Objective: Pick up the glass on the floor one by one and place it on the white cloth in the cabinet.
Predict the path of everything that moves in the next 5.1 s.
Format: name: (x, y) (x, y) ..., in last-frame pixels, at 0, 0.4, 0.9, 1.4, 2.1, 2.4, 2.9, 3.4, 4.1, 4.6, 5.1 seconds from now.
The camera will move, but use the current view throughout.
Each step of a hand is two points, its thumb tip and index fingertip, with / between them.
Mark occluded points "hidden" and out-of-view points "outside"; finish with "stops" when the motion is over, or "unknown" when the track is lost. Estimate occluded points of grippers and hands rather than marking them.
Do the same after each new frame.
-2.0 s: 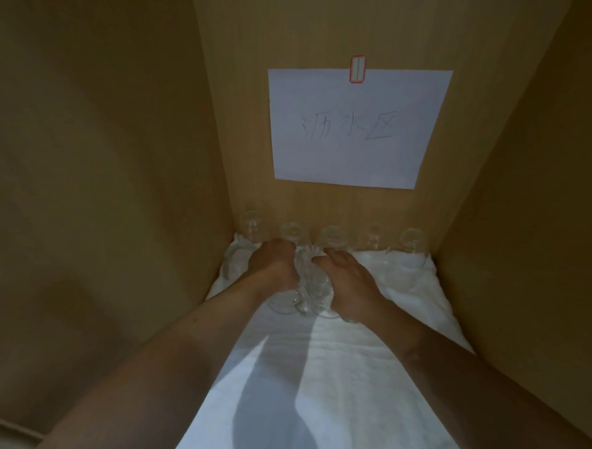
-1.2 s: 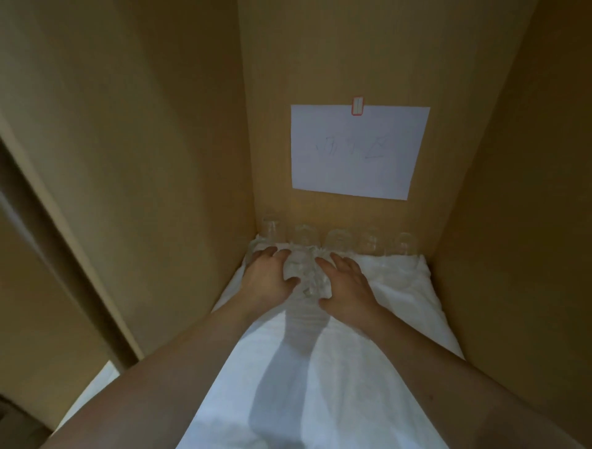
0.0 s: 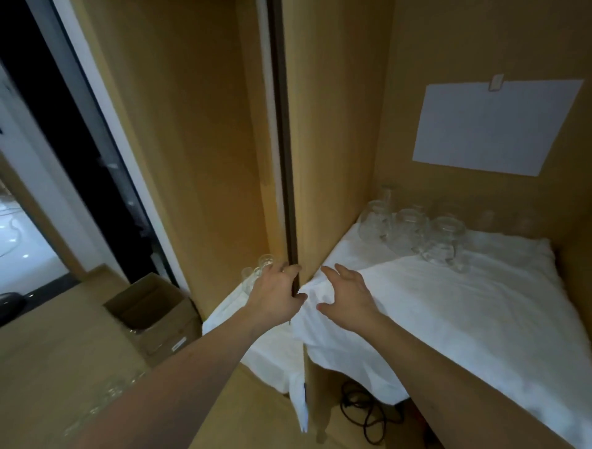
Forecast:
tall clear glass tumbler: hidden hidden (251, 282) (251, 282) (251, 282) (251, 282) (251, 282) (251, 282) (251, 282) (245, 283) (243, 268)
dimpled glass mug with handle: hidden hidden hidden (288, 289) (288, 289) (288, 289) (288, 289) (288, 289) (288, 289) (286, 287) (267, 271)
left hand: (305, 293)/(298, 266) (223, 310)/(220, 279) (176, 322)/(171, 296) (187, 292)/(182, 274) (216, 266)/(215, 252) (222, 261)/(222, 249) (226, 259)/(229, 251) (241, 268)/(238, 260) (253, 282)/(242, 269) (250, 282)/(245, 272) (245, 266)/(242, 256)
right hand: (316, 302)/(324, 265) (243, 327)/(253, 286) (190, 346)/(206, 306) (196, 308)/(211, 280) (228, 279)/(241, 263) (231, 274)/(248, 261) (239, 275)/(258, 267) (254, 289)/(273, 288) (279, 307)/(294, 311) (277, 307)/(280, 309) (264, 287)/(263, 291)

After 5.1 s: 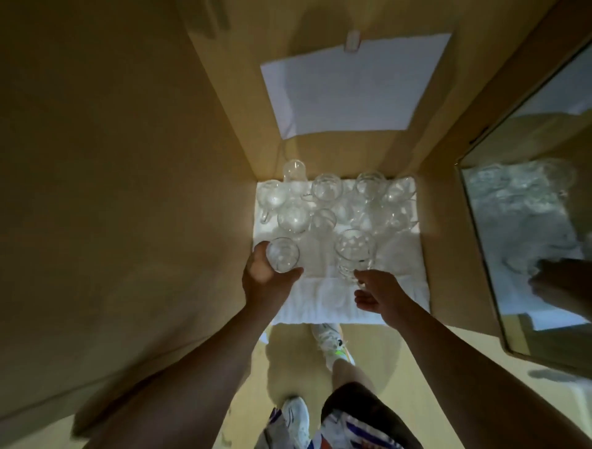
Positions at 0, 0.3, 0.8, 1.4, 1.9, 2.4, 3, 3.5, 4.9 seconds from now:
tall clear glass tumbler: (282, 256) (281, 230) (309, 352) hidden hidden hidden hidden outside outside
dimpled glass mug with handle: (354, 253) (373, 247) outside hidden hidden hidden hidden outside outside
left hand: (304, 267)/(274, 246) (294, 264)/(264, 229) outside/(263, 323) unknown
right hand: (351, 273)/(356, 282) (370, 259)/(374, 281) outside unknown

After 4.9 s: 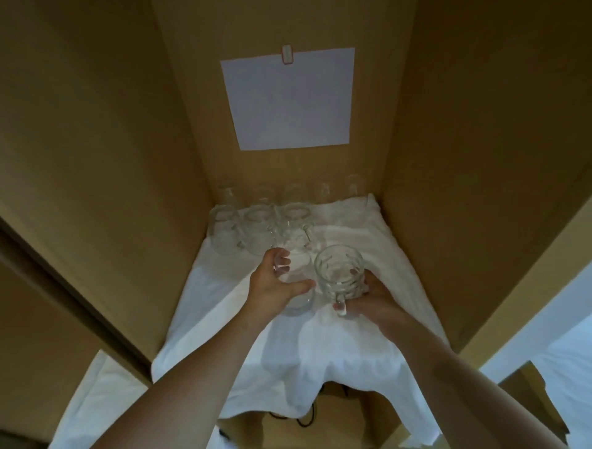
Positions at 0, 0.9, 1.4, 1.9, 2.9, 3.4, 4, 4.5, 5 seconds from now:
tall clear glass tumbler: (294, 280) (302, 247) (301, 247) (305, 242) (383, 193) (373, 206) (369, 212) stops
dimpled glass mug with handle: (339, 272) (337, 231) (332, 223) stops
left hand: (313, 282)/(289, 254) (317, 245)/(298, 225) (313, 246)/(299, 224) (323, 251)/(303, 227) (326, 233)/(314, 202) (313, 227)/(309, 200) (311, 223)/(304, 198) (300, 252)/(288, 222) (238, 322)/(218, 289)
right hand: (330, 309)/(338, 284) (352, 240)/(342, 207) (335, 235)/(325, 195) (335, 272)/(352, 239) (381, 214)/(397, 178) (368, 219)/(359, 191) (356, 218)/(359, 179) (331, 251)/(333, 210) (277, 318)/(274, 272)

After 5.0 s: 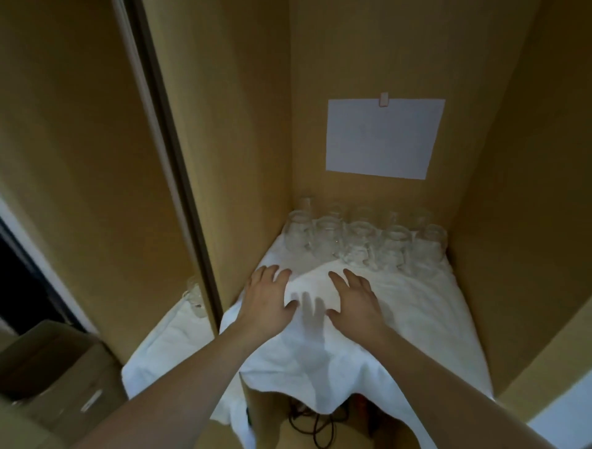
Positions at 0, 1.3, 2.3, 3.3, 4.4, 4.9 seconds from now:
glass mug with red sticker: hidden (201, 302) (201, 302) (201, 302) (201, 301) (188, 292)
left hand: (298, 297)/(288, 268) (77, 352)/(77, 320) (145, 299)/(142, 283) (176, 295)/(169, 289) (203, 303)/(196, 290) (189, 292)/(182, 282)
right hand: (328, 307)/(334, 269) (114, 377)/(139, 332) (160, 317)/(181, 297) (189, 311)/(209, 306) (199, 314)/(220, 311) (197, 297)/(218, 296)

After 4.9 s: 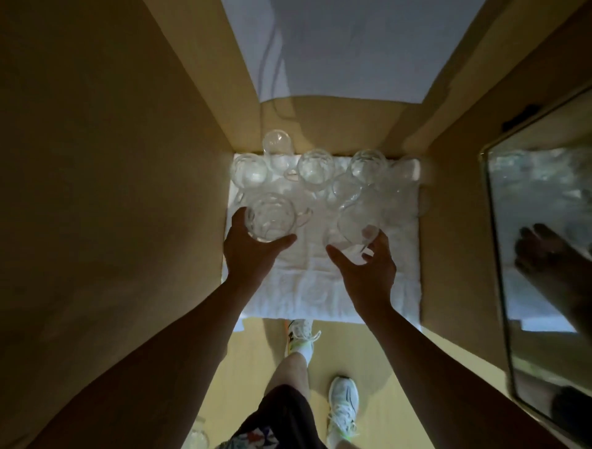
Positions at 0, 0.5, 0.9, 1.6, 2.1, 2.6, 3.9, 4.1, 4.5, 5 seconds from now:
glass mug with red sticker: (271, 218) (309, 202) hidden hidden hidden hidden hidden hidden hidden hidden
tall clear glass tumbler: (357, 229) (525, 217) hidden hidden hidden hidden hidden hidden hidden hidden
left hand: (296, 235)/(255, 209) (442, 308)/(257, 161) unknown
right hand: (327, 246)/(362, 227) (480, 292)/(574, 233) unknown

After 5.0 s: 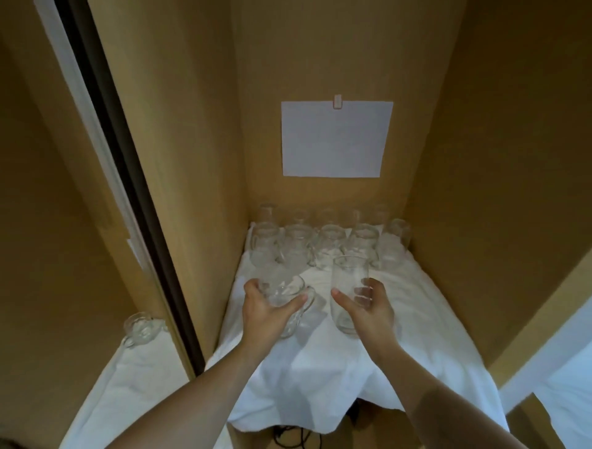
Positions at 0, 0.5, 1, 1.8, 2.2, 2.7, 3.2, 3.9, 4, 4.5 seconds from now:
glass mug with red sticker: (281, 303) (282, 310) (284, 305) (261, 275) (262, 273) (261, 274) (266, 269) (265, 263) stops
tall clear glass tumbler: (351, 294) (347, 293) (345, 295) (329, 262) (309, 252) (295, 260) (298, 259) (310, 265) stops
left hand: (308, 296)/(266, 281) (311, 328)/(267, 298) (317, 326)/(271, 293) (289, 260)/(262, 260) (279, 243)/(260, 250) (278, 254)/(267, 249) (281, 249)/(271, 245) (301, 285)/(282, 251) (302, 295)/(281, 261) (286, 330)/(261, 291)
right hand: (333, 290)/(359, 278) (328, 315)/(355, 285) (329, 322)/(350, 288) (325, 288)/(345, 244) (309, 270)/(305, 232) (297, 269)/(283, 234) (297, 270)/(289, 225) (320, 304)/(319, 254) (322, 312)/(319, 261) (302, 349)/(301, 288)

